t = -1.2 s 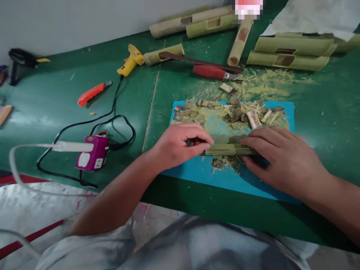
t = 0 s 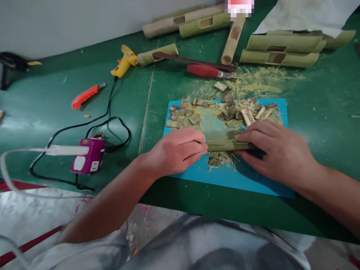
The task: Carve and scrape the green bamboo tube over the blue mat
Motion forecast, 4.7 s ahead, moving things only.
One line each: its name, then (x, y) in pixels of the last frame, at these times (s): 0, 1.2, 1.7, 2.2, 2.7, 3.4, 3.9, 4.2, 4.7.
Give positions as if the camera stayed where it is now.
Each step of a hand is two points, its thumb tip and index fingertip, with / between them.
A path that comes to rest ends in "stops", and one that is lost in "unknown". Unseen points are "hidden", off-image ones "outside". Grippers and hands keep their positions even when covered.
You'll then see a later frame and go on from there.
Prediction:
left hand: (205, 149)/(206, 150) (206, 150)/(207, 153) (208, 152)/(210, 154) (210, 152)/(212, 154) (210, 151)/(212, 153) (213, 150)/(213, 155) (216, 150)/(214, 154) (216, 149)/(215, 153) (209, 146)/(211, 148)

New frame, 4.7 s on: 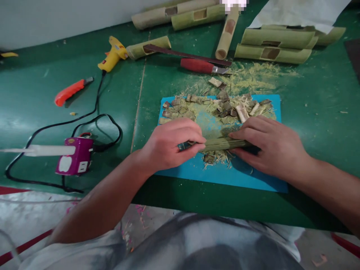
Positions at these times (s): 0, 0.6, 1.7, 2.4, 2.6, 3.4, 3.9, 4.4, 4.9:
green bamboo tube: (228, 144) (227, 143) (227, 138) (225, 137) stops
small dark sandpaper piece: (189, 144) (190, 138) (183, 123) (189, 125) hidden hidden hidden (189, 124) (184, 118)
left hand: (203, 144)/(206, 146) (197, 139)/(201, 136) (194, 121)/(195, 116) (204, 123)/(204, 124) (207, 126)/(206, 127) (207, 126)/(205, 129) (208, 127)/(206, 128) (200, 120)/(205, 117) (198, 112)/(199, 115)
right hand: (234, 146)/(230, 140) (234, 146)/(232, 139) (237, 148)/(236, 137) (237, 150)/(230, 135) stops

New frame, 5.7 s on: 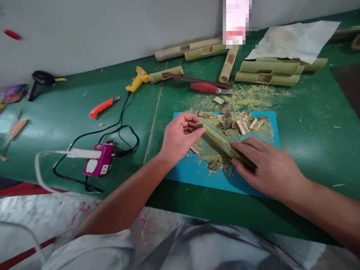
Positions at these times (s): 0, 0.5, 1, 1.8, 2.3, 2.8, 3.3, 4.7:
small dark sandpaper piece: (197, 126) (191, 125) (193, 132) (194, 132) (194, 133) (196, 138) (197, 138) hidden
left hand: (204, 130)/(199, 122) (200, 126)/(194, 127) (203, 134)/(202, 126) (200, 131)/(205, 123) (202, 132)/(203, 131) (203, 133)/(208, 129) stops

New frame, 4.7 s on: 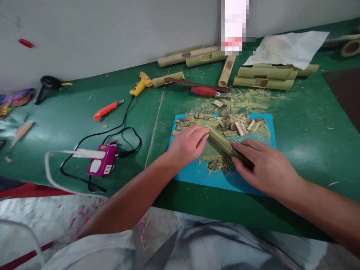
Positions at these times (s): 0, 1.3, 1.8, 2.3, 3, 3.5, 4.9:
left hand: (206, 135)/(209, 132) (208, 135)/(209, 136) (207, 132)/(207, 134) (215, 140)/(215, 142) (216, 144)/(216, 145) (215, 145)/(219, 139) (203, 132)/(206, 130)
right hand: (236, 157)/(231, 146) (234, 158)/(231, 145) (243, 162)/(243, 159) (240, 161)/(241, 160) (238, 163)/(239, 158) (238, 162)/(238, 156) (239, 162)/(239, 154)

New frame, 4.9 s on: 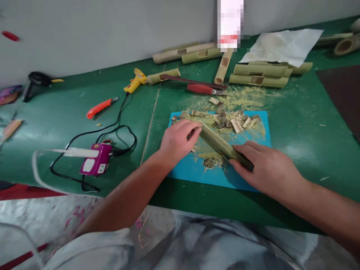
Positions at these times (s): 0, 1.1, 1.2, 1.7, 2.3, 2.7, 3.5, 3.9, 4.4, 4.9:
left hand: (199, 129)/(201, 128) (201, 131)/(201, 132) (201, 131)/(201, 131) (208, 137)/(209, 135) (208, 138)/(209, 135) (211, 139)/(209, 142) (205, 131)/(205, 132) (207, 137)/(209, 135) (210, 139)/(210, 139) (208, 136)/(209, 136)

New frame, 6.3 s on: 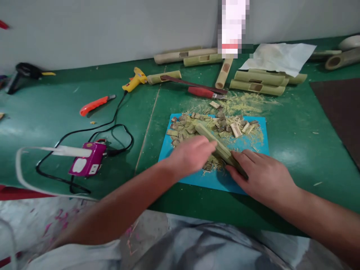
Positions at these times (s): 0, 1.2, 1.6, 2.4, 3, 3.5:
left hand: (207, 142)/(210, 139) (203, 135)/(202, 136) (203, 134)/(205, 131) (207, 139)/(208, 138) stops

